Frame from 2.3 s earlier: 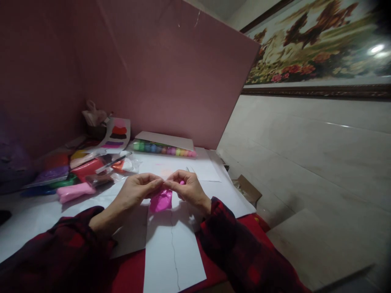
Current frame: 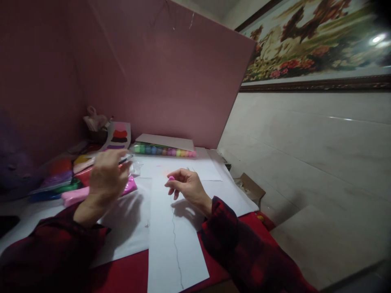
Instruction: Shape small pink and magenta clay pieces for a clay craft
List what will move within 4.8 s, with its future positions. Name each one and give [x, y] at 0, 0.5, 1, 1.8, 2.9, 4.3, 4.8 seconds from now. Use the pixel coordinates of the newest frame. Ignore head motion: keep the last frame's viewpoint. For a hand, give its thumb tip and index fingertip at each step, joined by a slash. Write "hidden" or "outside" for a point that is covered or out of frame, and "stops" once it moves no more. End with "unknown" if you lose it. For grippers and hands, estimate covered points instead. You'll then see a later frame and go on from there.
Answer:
small magenta clay piece: [172, 179] [165, 186] [165, 176] [161, 180] [164, 181] [164, 182] [166, 179]
left hand: [132, 161]/[132, 157] [168, 183]/[164, 191] [160, 177]/[159, 175] [166, 183]/[165, 181] [165, 181]/[163, 180] [168, 183]/[166, 186] [165, 180]/[163, 181]
right hand: [165, 182]/[169, 179] [162, 190]/[165, 187] [170, 175]/[174, 174] [166, 181]/[166, 180] [163, 185]/[165, 180] [162, 185]/[165, 182] [166, 179]/[171, 178]

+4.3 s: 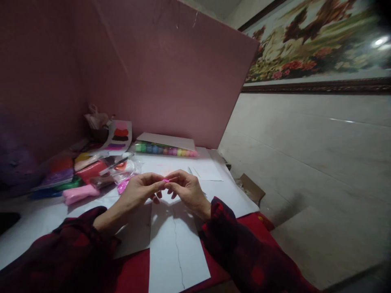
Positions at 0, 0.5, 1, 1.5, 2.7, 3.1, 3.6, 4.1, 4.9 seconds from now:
left hand: [170, 183]/[168, 185] [166, 179]/[165, 180] [170, 183]/[166, 186] [168, 181]/[168, 179] [168, 180]/[166, 176] [170, 181]/[167, 186] stops
right hand: [164, 185]/[167, 182] [168, 178]/[173, 177] [164, 185]/[168, 182] [168, 177]/[170, 178] [169, 177]/[170, 179] [163, 188]/[168, 180] [167, 186]/[166, 185] stops

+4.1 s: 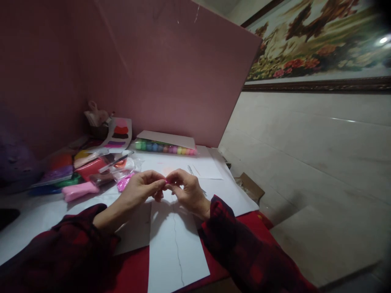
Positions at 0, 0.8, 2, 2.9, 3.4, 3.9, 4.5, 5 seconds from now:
small magenta clay piece: [167, 184] [166, 181] [167, 181] [167, 181] [166, 175] [166, 177] [165, 175] [166, 178]
left hand: [170, 181]/[166, 183] [170, 182]/[166, 186] [170, 182]/[168, 183] [169, 180]/[165, 182] [164, 175]/[161, 175] [169, 179]/[167, 180] [164, 174]/[163, 174] [169, 179]/[167, 182]
right hand: [166, 185]/[167, 182] [166, 185]/[166, 184] [167, 182]/[163, 180] [166, 183]/[166, 184] [171, 176]/[174, 177] [164, 184]/[166, 175] [169, 176]/[172, 177] [164, 183]/[167, 180]

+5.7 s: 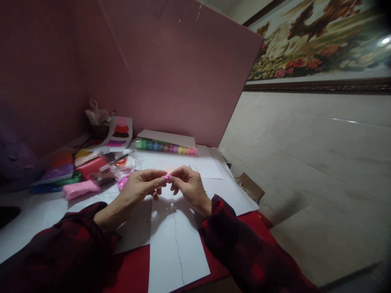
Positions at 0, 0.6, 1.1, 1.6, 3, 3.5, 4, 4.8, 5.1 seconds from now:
left hand: [169, 179]/[169, 177] [170, 179]/[167, 184] [172, 180]/[167, 181] [172, 182]/[168, 180] [170, 179]/[165, 183] [169, 181]/[166, 179] [170, 178]/[167, 181] [170, 178]/[165, 186] [167, 176]/[163, 181]
right hand: [168, 177]/[171, 179] [166, 180]/[169, 181] [166, 179]/[168, 178] [166, 180]/[170, 181] [165, 184]/[167, 180] [169, 176]/[172, 177] [164, 182]/[164, 178] [165, 184]/[164, 184] [167, 179]/[171, 181]

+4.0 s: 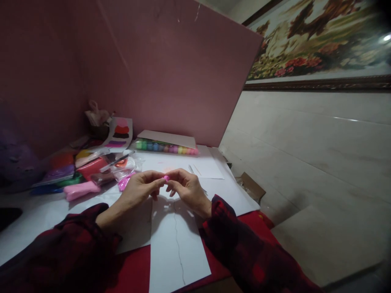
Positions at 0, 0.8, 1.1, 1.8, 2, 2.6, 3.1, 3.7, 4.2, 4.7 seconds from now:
right hand: [165, 182]/[165, 178] [165, 184]/[165, 185] [167, 179]/[171, 181] [164, 183]/[164, 181] [164, 183]/[166, 181] [165, 182]/[169, 181] [168, 177]/[167, 178] [163, 185]/[166, 183] [167, 178]/[171, 180] [166, 180]/[172, 181]

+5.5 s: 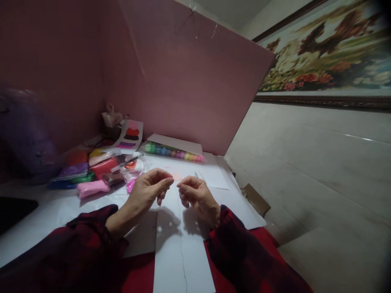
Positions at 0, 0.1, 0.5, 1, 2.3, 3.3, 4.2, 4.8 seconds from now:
left hand: [176, 178]/[172, 181] [177, 179]/[172, 180] [179, 186]/[177, 183] [180, 190]/[177, 188] [182, 190]/[179, 190] [182, 190]/[174, 195] stops
right hand: [180, 185]/[179, 186] [181, 184]/[182, 190] [180, 186]/[181, 192] [178, 187]/[179, 191] [178, 187]/[180, 186] [176, 190]/[178, 191] [173, 189]/[178, 192] [172, 193]/[178, 195]

